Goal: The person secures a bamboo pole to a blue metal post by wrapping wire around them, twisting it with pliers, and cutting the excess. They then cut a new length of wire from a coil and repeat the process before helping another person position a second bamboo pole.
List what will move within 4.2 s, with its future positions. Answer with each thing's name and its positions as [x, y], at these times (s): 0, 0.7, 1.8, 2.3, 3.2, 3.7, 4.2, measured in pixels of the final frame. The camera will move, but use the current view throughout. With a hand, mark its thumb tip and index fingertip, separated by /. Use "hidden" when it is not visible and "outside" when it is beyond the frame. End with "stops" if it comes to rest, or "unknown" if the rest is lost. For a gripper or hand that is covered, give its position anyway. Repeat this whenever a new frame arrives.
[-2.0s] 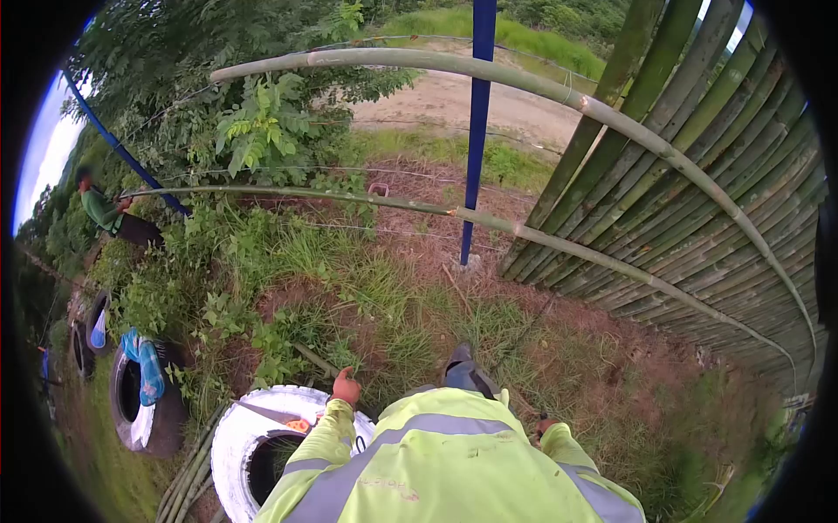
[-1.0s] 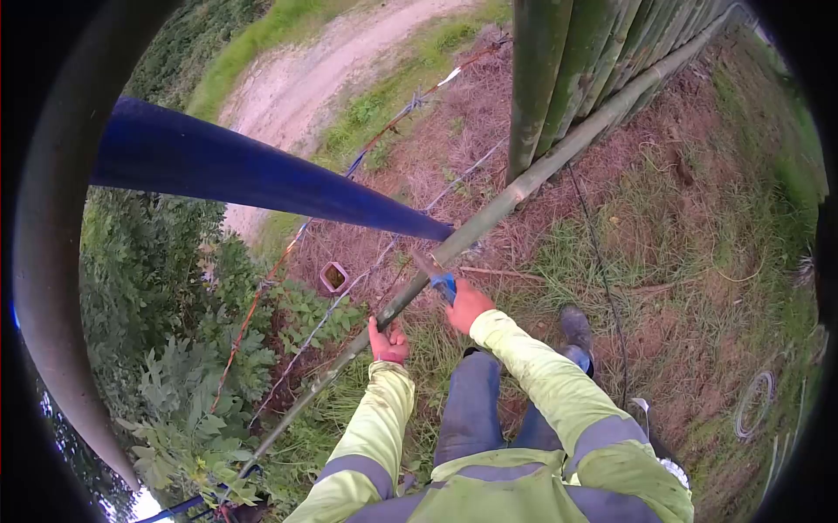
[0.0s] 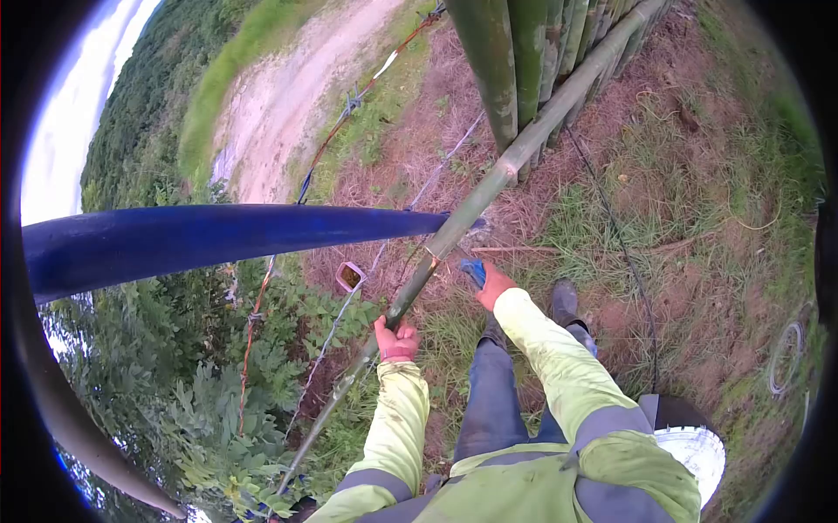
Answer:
blue-handled pliers: [471, 268] [470, 317] [492, 309] hidden hidden hidden hidden
short piece of tie wire: hidden hidden [494, 331] [461, 318] [408, 294] [477, 303] [506, 182]
thin green bamboo pole: [351, 378] [355, 372] [336, 400] [336, 400] [336, 400] [336, 400] [350, 372]
left hand: [378, 316]/[389, 317] [382, 311]/[397, 312] [463, 352]/[465, 343] [474, 311]/[476, 304] [412, 313]/[403, 297] [468, 312]/[463, 295] [363, 352]/[356, 349]
right hand: [477, 292]/[486, 272] [480, 338]/[482, 313] [511, 309]/[516, 293] [533, 249]/[532, 246] [549, 217]/[549, 204] [485, 295]/[486, 287] [496, 178]/[477, 176]

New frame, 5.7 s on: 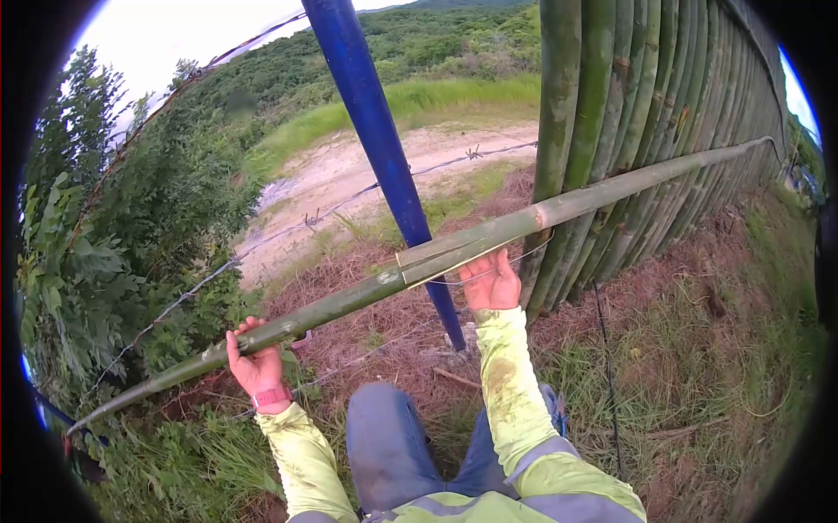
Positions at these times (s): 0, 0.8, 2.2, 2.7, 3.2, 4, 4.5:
short piece of tie wire: [495, 271] [492, 268] [436, 306] [437, 302] [439, 295] [425, 272] [431, 273]
thin green bamboo pole: [242, 344] [242, 350] [244, 354] [238, 356] [247, 350] [280, 348] [280, 348]
left hand: [229, 329]/[237, 329] [233, 325]/[240, 332] [429, 292]/[409, 257] [416, 254]/[396, 228] [419, 261]/[416, 252] [428, 290]/[427, 287] [440, 295]/[441, 290]
right hand: [506, 247]/[488, 235] [505, 246]/[485, 233] [440, 315]/[437, 320] [429, 280]/[432, 279] [452, 319]/[447, 324] [449, 309]/[444, 316] [445, 281]/[444, 294]

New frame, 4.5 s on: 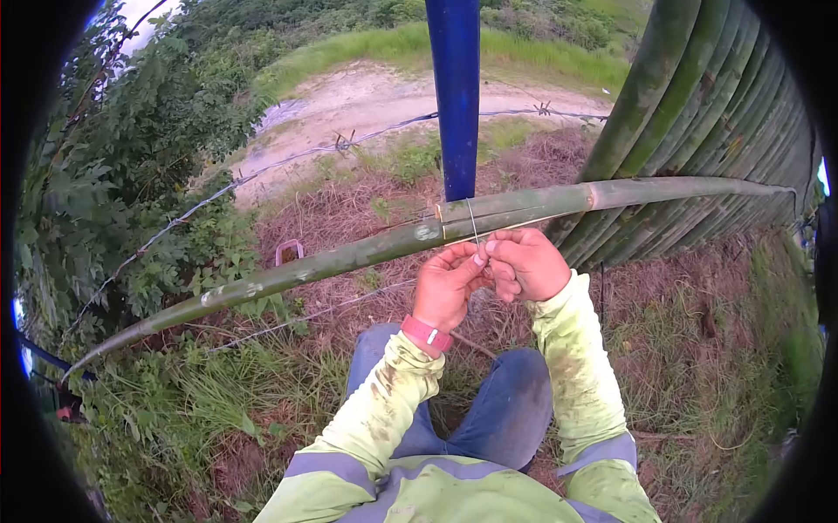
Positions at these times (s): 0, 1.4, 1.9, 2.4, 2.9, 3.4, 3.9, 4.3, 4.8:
blue-handled pliers: hidden [569, 376] [490, 310] [491, 290] [488, 297] [489, 293] [504, 286] [512, 282] [480, 308]
short piece of tie wire: [474, 229] [486, 249] [491, 245] [479, 231] [493, 240] [483, 236] [477, 242] stops
left hand: [477, 254]/[479, 249] [479, 260]/[488, 247] [481, 258]/[490, 246] [484, 255]/[493, 241] [484, 255]/[494, 244] [483, 255]/[495, 244] [495, 265]/[506, 255] [466, 268]/[482, 257] [467, 269]/[475, 254]
right hand: [493, 243]/[488, 257] [555, 387]/[553, 375] [503, 343]/[479, 313] [518, 325]/[482, 295] [507, 334]/[468, 302] [512, 325]/[476, 298] [516, 318]/[517, 290] [542, 311]/[539, 274] [492, 337]/[459, 312]

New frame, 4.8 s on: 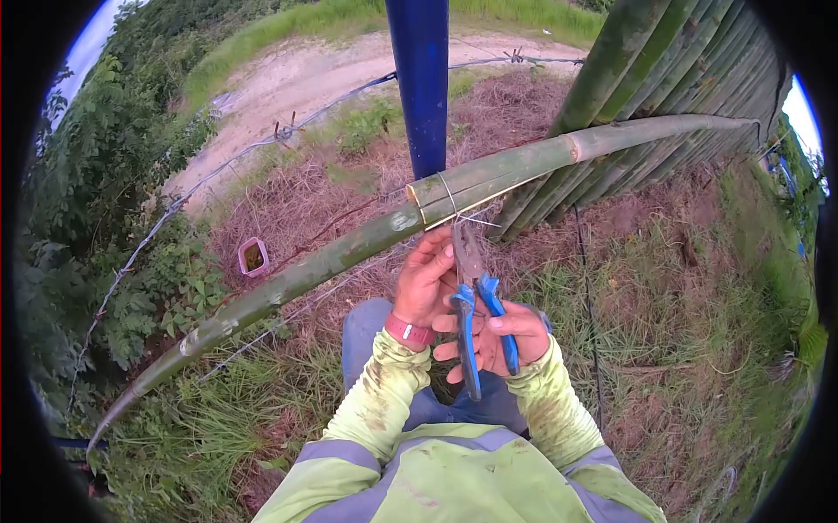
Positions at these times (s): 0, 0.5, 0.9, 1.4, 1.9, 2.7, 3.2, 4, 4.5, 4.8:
blue-handled pliers: [477, 293] [467, 290] [471, 288] [508, 245] [486, 301] [471, 286] [469, 287] [484, 313] [478, 327] [495, 321]
left hand: [449, 245]/[454, 227] [443, 246]/[453, 235] [454, 247]/[459, 233] [444, 245]/[454, 227] [419, 221]/[409, 183] [416, 217]/[406, 183] [417, 218]/[406, 185] [419, 232]/[428, 215] [453, 276]/[464, 274] [455, 273]/[469, 263]
right hand: [495, 321]/[451, 298] [482, 317]/[438, 287] [494, 303]/[440, 275] [546, 262]/[539, 230] [502, 323]/[460, 304] [489, 302]/[441, 288] [487, 297]/[446, 292] [493, 329]/[466, 319] [484, 345]/[470, 334] [504, 352]/[483, 348]

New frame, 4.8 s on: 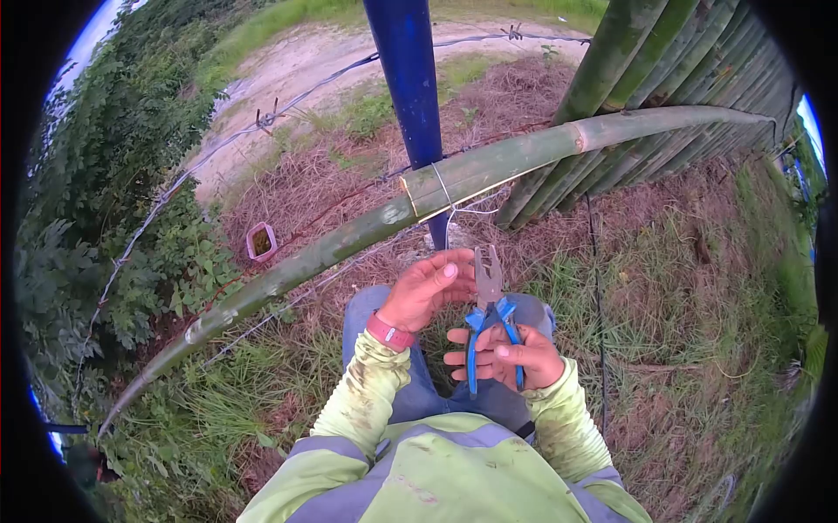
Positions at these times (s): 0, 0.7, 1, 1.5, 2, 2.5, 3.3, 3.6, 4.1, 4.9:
blue-handled pliers: [491, 314] [465, 282] [464, 280] [493, 259] [462, 294] [462, 292] [469, 284] [479, 275] [481, 275] [493, 261]
left hand: [453, 262]/[468, 252] [438, 228]/[453, 212] [441, 233]/[452, 216] [433, 249]/[441, 237] [410, 229]/[425, 226] [421, 234]/[431, 233] [446, 239]/[457, 238] [437, 256]/[445, 252] [386, 285]/[387, 272] [440, 248]/[414, 164]
right hand: [499, 348]/[477, 341] [494, 297]/[486, 304] [490, 296]/[475, 306] [499, 290]/[511, 274] [492, 318]/[469, 319] [490, 307]/[471, 311] [495, 288]/[472, 297] [480, 292]/[480, 286] [485, 307]/[483, 290] [501, 304]/[510, 275]

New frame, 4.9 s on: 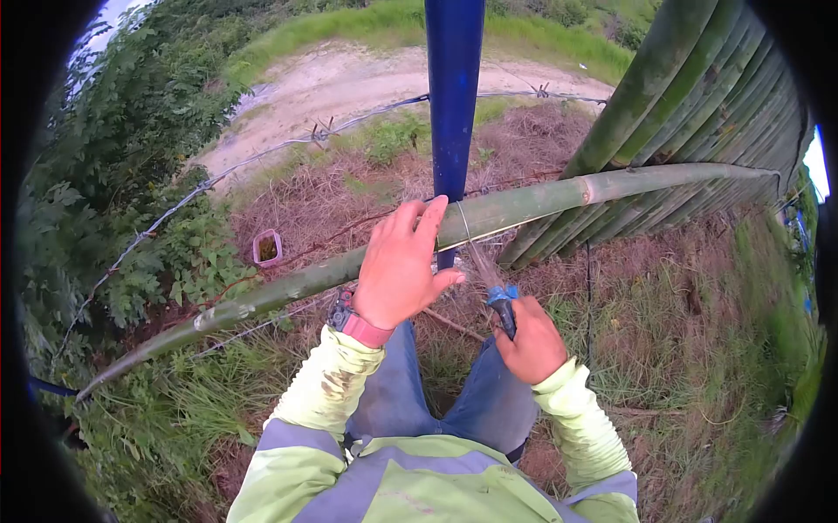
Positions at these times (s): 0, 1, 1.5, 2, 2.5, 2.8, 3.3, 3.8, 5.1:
blue-handled pliers: [499, 293] [514, 337] [516, 334] [515, 339] [505, 336] [512, 338] [511, 331] [512, 332] [551, 366]
left hand: [456, 274]/[445, 197] [479, 221]/[469, 195] [453, 270]/[470, 269] [456, 235]/[467, 244] [434, 223]/[444, 216] [435, 236]/[446, 226] [439, 223]/[459, 217] [466, 260]/[443, 225] [469, 241]/[432, 193]
right hand: [502, 332]/[512, 307] [501, 357]/[500, 351] [512, 346]/[510, 342] [513, 342]/[508, 336] [506, 343]/[499, 332] [511, 340]/[507, 334] [512, 342]/[508, 338] [512, 343]/[506, 338] [536, 379]/[544, 375]

